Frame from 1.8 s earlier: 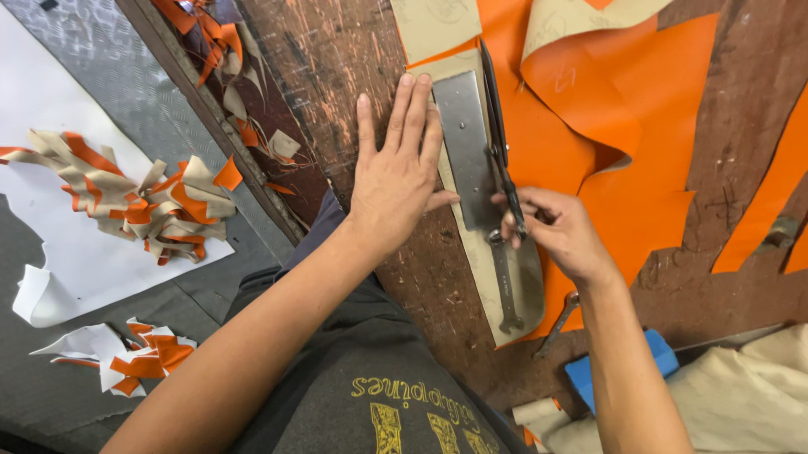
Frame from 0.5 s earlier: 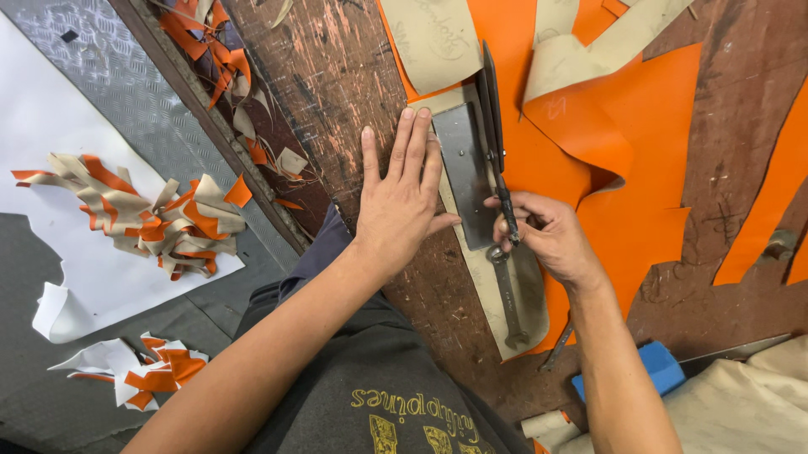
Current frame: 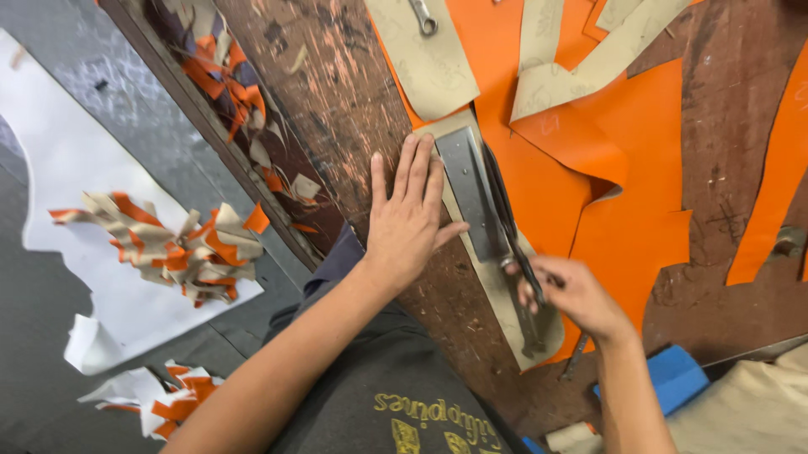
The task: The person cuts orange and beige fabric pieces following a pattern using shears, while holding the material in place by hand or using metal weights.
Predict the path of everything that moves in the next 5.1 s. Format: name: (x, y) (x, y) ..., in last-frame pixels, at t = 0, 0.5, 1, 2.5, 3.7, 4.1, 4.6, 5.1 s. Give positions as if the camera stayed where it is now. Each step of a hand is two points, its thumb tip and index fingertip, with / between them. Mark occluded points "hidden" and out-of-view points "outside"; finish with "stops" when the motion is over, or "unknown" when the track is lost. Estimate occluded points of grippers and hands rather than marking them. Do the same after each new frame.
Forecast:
large black shears: (509, 227) (504, 276) (442, 268) (343, 140) (353, 126) (354, 127) (358, 123) (360, 123)
beige pattern piece with orange folded end: (423, 53) outside outside outside outside stops
left hand: (465, 228)/(433, 160) (416, 124)/(418, 42) outside outside (391, 87)/(383, 85) (391, 90)/(382, 89) (401, 82)/(394, 83) (398, 83)/(391, 76)
right hand: (529, 286)/(512, 274) (494, 333)/(475, 313) (405, 308)/(398, 288) (270, 171)/(278, 146) (275, 148)/(285, 124) (270, 157)/(283, 131) (278, 146)/(286, 124) (283, 140)/(294, 117)

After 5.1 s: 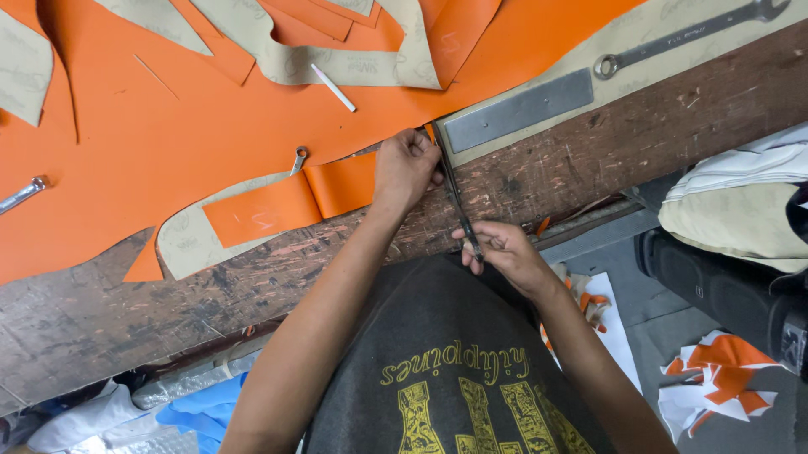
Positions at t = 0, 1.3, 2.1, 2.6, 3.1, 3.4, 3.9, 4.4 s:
large black shears: (454, 195) (633, 136) outside outside outside stops
rectangular metal plate: (519, 111) (519, 111) outside outside outside stops
large combination wrench: (687, 35) (687, 35) (687, 35) (687, 35) outside outside outside outside
left hand: (436, 149)/(431, 155) (475, 138)/(480, 124) (499, 25)/(503, 15) outside (639, 11)/outside outside (341, 94)/(311, 90) (340, 94)/(335, 98)
right hand: (471, 248)/(456, 235) (600, 209)/(583, 192) outside outside outside outside outside (707, 3)/outside

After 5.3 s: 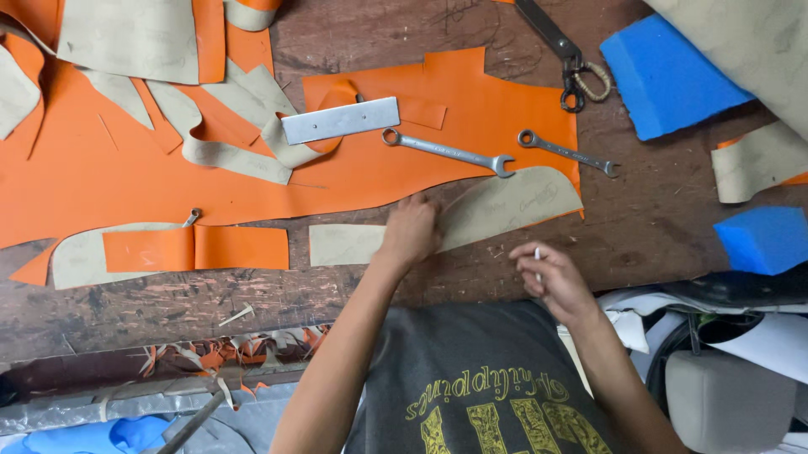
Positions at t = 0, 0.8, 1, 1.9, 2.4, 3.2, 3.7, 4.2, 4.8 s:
white marking pencil: (538, 262) hidden hidden (550, 231) (546, 184) (392, 248) (393, 231) (418, 219) (412, 250)
layered beige and orange fabric piece: (452, 223) (393, 227) (447, 246) (464, 244) (456, 247) (434, 246) (442, 250) (446, 244) (436, 239)
left hand: (441, 228)/(438, 214) (294, 198)/(233, 170) (322, 226)/(280, 201) (365, 244)/(360, 237) (394, 256)/(382, 246) (417, 264)/(368, 238) (418, 267)/(368, 239) (417, 264)/(367, 239) (426, 270)/(367, 239)
right hand: (518, 261)/(510, 253) (491, 302)/(492, 292) (550, 287)/(545, 278) (540, 243)/(538, 231) (540, 195)/(530, 189) (398, 248)/(394, 245) (397, 233)/(399, 231) (422, 224)/(421, 219) (416, 250)/(414, 247)

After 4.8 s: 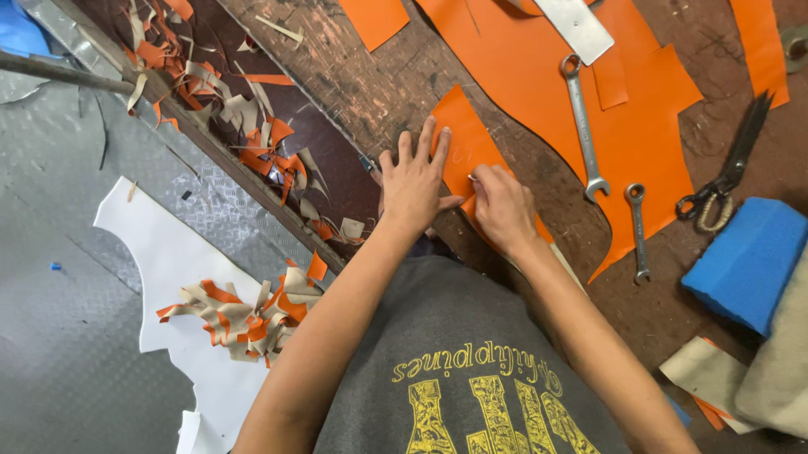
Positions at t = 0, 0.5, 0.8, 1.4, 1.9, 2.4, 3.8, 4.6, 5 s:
white marking pencil: (473, 179) (555, 169) (555, 199) (607, 253) (483, 186) (473, 209) (582, 247) (597, 248) (652, 237)
layered beige and orange fabric piece: (492, 189) (499, 205) (500, 203) (509, 219) (507, 210) (509, 199) (512, 217) (578, 283) (593, 264)
left hand: (456, 205)/(445, 129) (459, 205)/(446, 128) (459, 203)/(445, 127) (461, 205)/(448, 129) (461, 206)/(448, 128) (459, 208)/(446, 129) (488, 203)/(514, 171) (595, 283)/(653, 229) (578, 276)/(596, 236)
right hand: (476, 183)/(476, 179) (543, 187)/(537, 173) (528, 214)/(536, 210) (594, 266)/(597, 261) (487, 192)/(484, 182) (479, 212)/(478, 210) (531, 272)/(558, 253) (547, 273)/(573, 250) (613, 273)/(615, 251)

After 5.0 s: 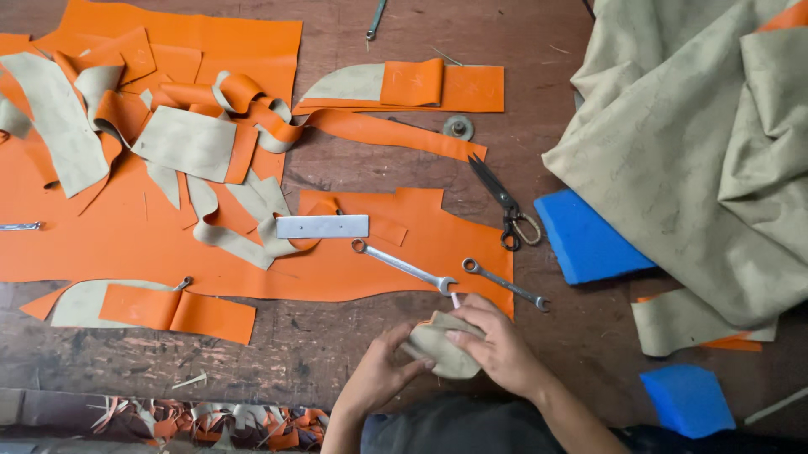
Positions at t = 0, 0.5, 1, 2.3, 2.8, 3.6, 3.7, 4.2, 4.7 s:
white marking pencil: (456, 301) (564, 332) (702, 307) (429, 356) (397, 330) (332, 339) (326, 333) (232, 341) (243, 334)
layered beige and orange fabric piece: (444, 346) (502, 358) (621, 326) hidden hidden hidden hidden hidden hidden
beige pattern piece with orange folded end: (139, 306) (139, 306) (139, 306) (134, 323) (280, 360) (311, 357) (307, 357) (325, 371) (325, 371)
long curved orange fabric piece: (215, 318) (215, 318) (215, 318) (215, 318) (215, 318) (215, 318) (215, 318) (136, 338) (140, 344)
left hand: (435, 364)/(428, 328) (462, 369)/(462, 330) (427, 364)/(427, 346) (213, 323)/(208, 320) (321, 381)/(321, 361) (191, 338)/(144, 332) (224, 334)/(181, 325) (266, 350)/(212, 332) (265, 354)/(210, 338)
right hand: (454, 342)/(447, 327) (547, 357)/(542, 347) (671, 328)/(677, 324) (417, 366)/(416, 360) (393, 341)/(390, 340) (330, 353)/(321, 327) (319, 346)/(314, 324) (235, 339)/(233, 338) (247, 330)/(245, 331)

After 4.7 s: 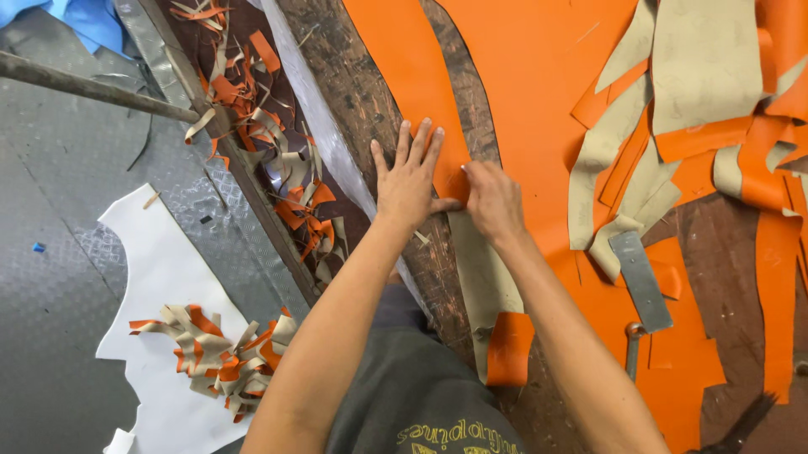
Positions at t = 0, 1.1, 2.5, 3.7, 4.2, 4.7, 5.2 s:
small silver wrench: (448, 222) (448, 222) (448, 222) (448, 222) (448, 222) (448, 222) (509, 253)
white marking pencil: (466, 169) (561, 299) (523, 245) (558, 368) outside (592, 428) (551, 321)
beige pattern piece with orange folded end: (490, 300) (499, 292) (389, 44) (570, 410) outside outside hidden
long curved orange fabric piece: (414, 76) (420, 75) outside (517, 276) (552, 437) outside outside
left hand: (455, 204)/(436, 126) (467, 213)/(450, 165) outside (474, 323)/(554, 314) outside (526, 406)/(549, 395) (456, 248)/(469, 235)
right hand: (474, 174)/(469, 169) (544, 313)/(545, 293) (501, 260)/(507, 255) (504, 391)/(551, 355) outside unknown

